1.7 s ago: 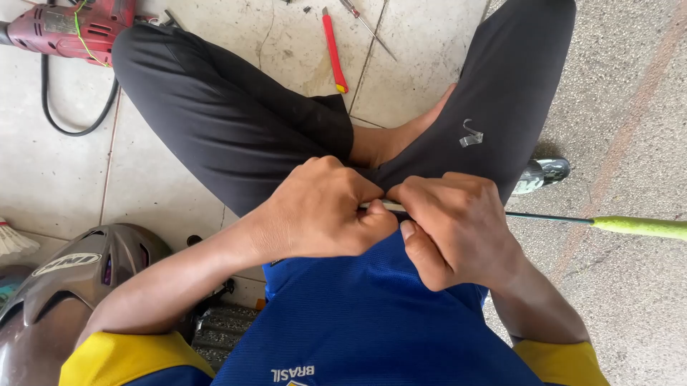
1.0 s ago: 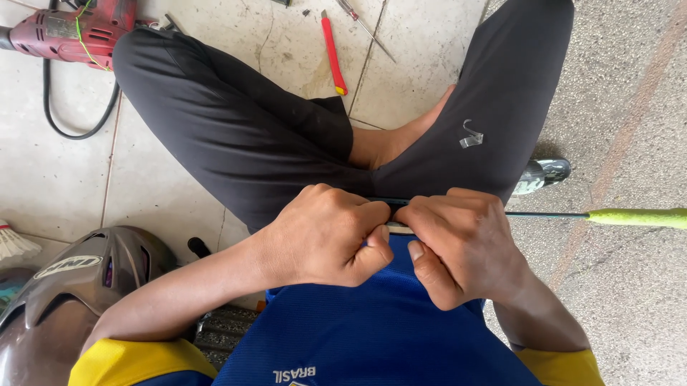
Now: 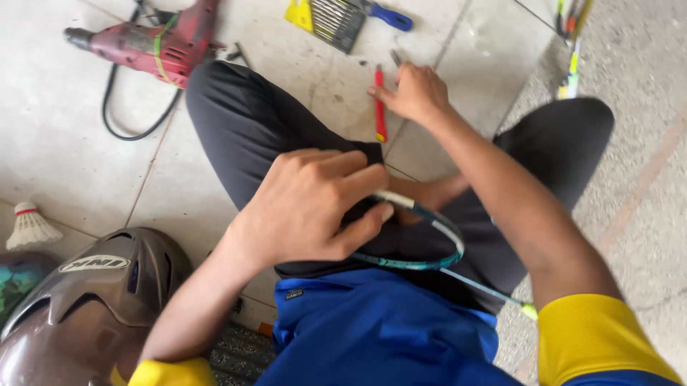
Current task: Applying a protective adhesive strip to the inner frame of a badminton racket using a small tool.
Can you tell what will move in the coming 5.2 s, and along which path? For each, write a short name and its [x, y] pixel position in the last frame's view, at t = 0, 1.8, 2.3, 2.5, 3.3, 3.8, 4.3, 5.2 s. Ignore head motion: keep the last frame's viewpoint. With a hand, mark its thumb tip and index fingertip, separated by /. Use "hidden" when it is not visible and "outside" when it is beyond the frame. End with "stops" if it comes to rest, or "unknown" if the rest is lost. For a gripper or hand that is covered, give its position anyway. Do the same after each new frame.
teal badminton racket with green grip: [440, 227] [497, 287] [474, 278] [461, 290] [455, 287] [464, 267] [433, 243] [487, 263]
red utility knife: [380, 105] outside [532, 261] [516, 266] [518, 271] [502, 259] [499, 289] [679, 384]
small whitish scrap of tape: hidden [482, 166] [445, 132] [437, 133] [443, 127] [413, 150] [436, 91] hidden
left hand: [379, 208]/[371, 194] [446, 192]/[458, 180] [425, 193]/[439, 148] [420, 192]/[432, 147] [424, 184]/[449, 147] [417, 186]/[399, 157] [426, 112]/[420, 101] [420, 246]/[441, 225]
right hand: [375, 92]/[403, 86] outside [489, 259]/[473, 256] [478, 263]/[454, 259] [480, 264]/[452, 252] [477, 245]/[481, 220] [446, 259]/[461, 254] [568, 306]/[604, 312]

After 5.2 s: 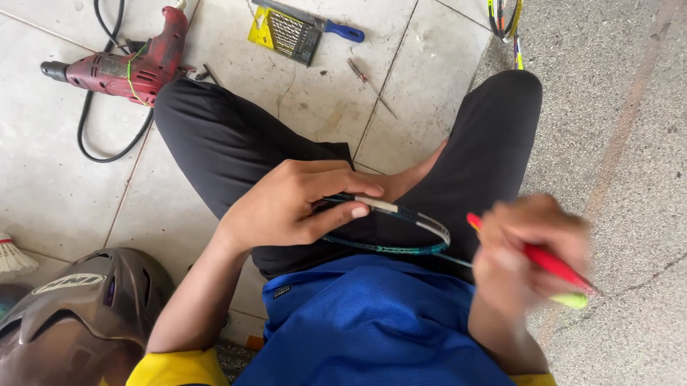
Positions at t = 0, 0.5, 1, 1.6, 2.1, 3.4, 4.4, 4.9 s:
teal badminton racket with green grip: [421, 221] [428, 218] [424, 207] [412, 199] [409, 206] [393, 212] [408, 202] [399, 208]
red utility knife: [537, 255] [516, 301] [494, 351] [354, 134] stops
left hand: [363, 214]/[379, 193] [359, 215]/[378, 202] [361, 196]/[370, 189] [328, 219]/[338, 200] [354, 210]/[354, 197] [367, 201]/[374, 163] [345, 215]/[360, 193] [322, 219]/[336, 198]

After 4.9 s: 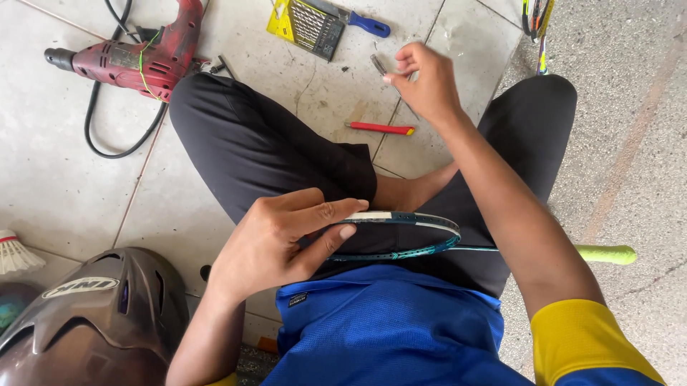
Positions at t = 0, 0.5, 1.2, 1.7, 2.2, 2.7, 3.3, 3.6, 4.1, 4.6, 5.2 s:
teal badminton racket with green grip: [429, 221] [426, 221] [419, 208] [417, 201] [413, 196] [413, 198] [413, 195] [406, 193] [397, 179] [389, 170] [379, 167]
red utility knife: [380, 128] [380, 128] [380, 128] [380, 128] [380, 128] [380, 128] [380, 128] [380, 128] [380, 128] [353, 137] [325, 89]
left hand: [345, 230]/[361, 207] [350, 227]/[366, 205] [344, 214]/[358, 194] [343, 207]/[358, 189] [340, 202]/[352, 186] [341, 205]/[354, 188] [343, 204]/[355, 187] [339, 202]/[352, 185] [336, 190]/[350, 174] [317, 201]/[350, 172] [315, 200]/[347, 170]
right hand: [390, 79]/[396, 61] [392, 81]/[395, 66] [422, 50]/[414, 46] [391, 46]/[375, 48] [393, 67]/[382, 67] [408, 61]/[405, 64] [387, 65]/[375, 61] [382, 71]/[373, 69] [391, 65]/[385, 66] [378, 162]/[379, 149] [356, 129]/[351, 125]

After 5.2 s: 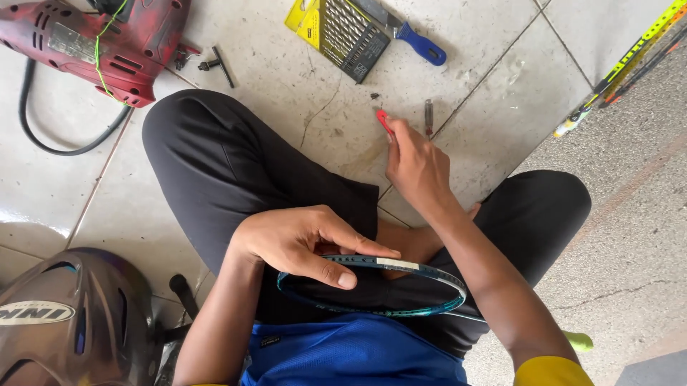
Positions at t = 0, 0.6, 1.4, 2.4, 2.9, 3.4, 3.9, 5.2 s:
teal badminton racket with green grip: [435, 273] [426, 273] [422, 268] [420, 267] [424, 268] [419, 270] stops
red utility knife: [389, 125] [379, 112] [379, 140] [373, 132] [383, 127] [382, 132] [380, 130] [380, 127]
left hand: [348, 287]/[391, 255] [346, 284]/[388, 253] [348, 276]/[384, 254] [342, 271]/[381, 249] [342, 271]/[378, 250] [348, 270]/[385, 251] [343, 278]/[381, 257] [344, 275]/[380, 252]
right hand: [392, 136]/[386, 127] [390, 123]/[385, 115] [405, 149]/[384, 124] [398, 141]/[374, 116] [402, 134]/[377, 106] [403, 139]/[381, 112] [402, 138]/[377, 108] [402, 135]/[376, 108]

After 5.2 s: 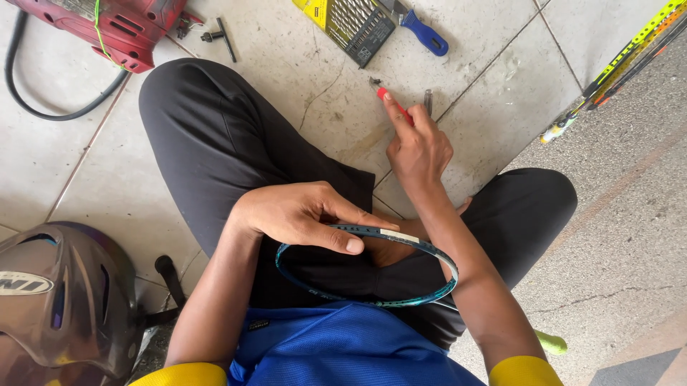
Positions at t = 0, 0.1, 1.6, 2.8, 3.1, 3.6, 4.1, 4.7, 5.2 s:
teal badminton racket with green grip: [429, 249] [428, 249] [432, 249] [429, 250] [434, 256] [443, 258] [443, 254] [440, 254] [433, 251]
red utility knife: [397, 107] [389, 111] [401, 106] [390, 114] [413, 100] [487, 124] [456, 100] [504, 94] [371, 138]
right hand: [408, 125]/[385, 95] [403, 128]/[382, 98] [413, 122]/[393, 90] [399, 130]/[384, 101] [419, 124]/[412, 90] [488, 123]/[492, 95] [438, 93]/[447, 77] [488, 99]/[504, 86] [364, 139]/[350, 130]

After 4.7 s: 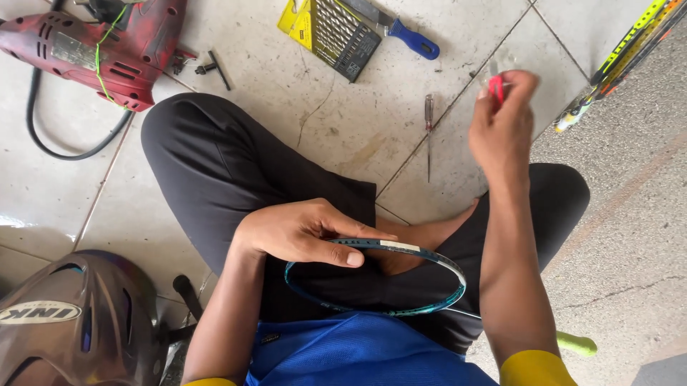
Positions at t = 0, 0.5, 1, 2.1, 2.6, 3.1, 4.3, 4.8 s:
teal badminton racket with green grip: [434, 257] [424, 256] [420, 256] [419, 253] [413, 257] stops
red utility knife: [497, 88] [364, 144] [360, 143] [363, 131] [349, 137] [329, 129] [329, 135] [329, 127]
right hand: [481, 94]/[497, 80] [358, 146]/[343, 138] [359, 143]/[340, 138] [358, 140]/[339, 136] [348, 144]/[329, 141] [329, 131]/[310, 125] stops

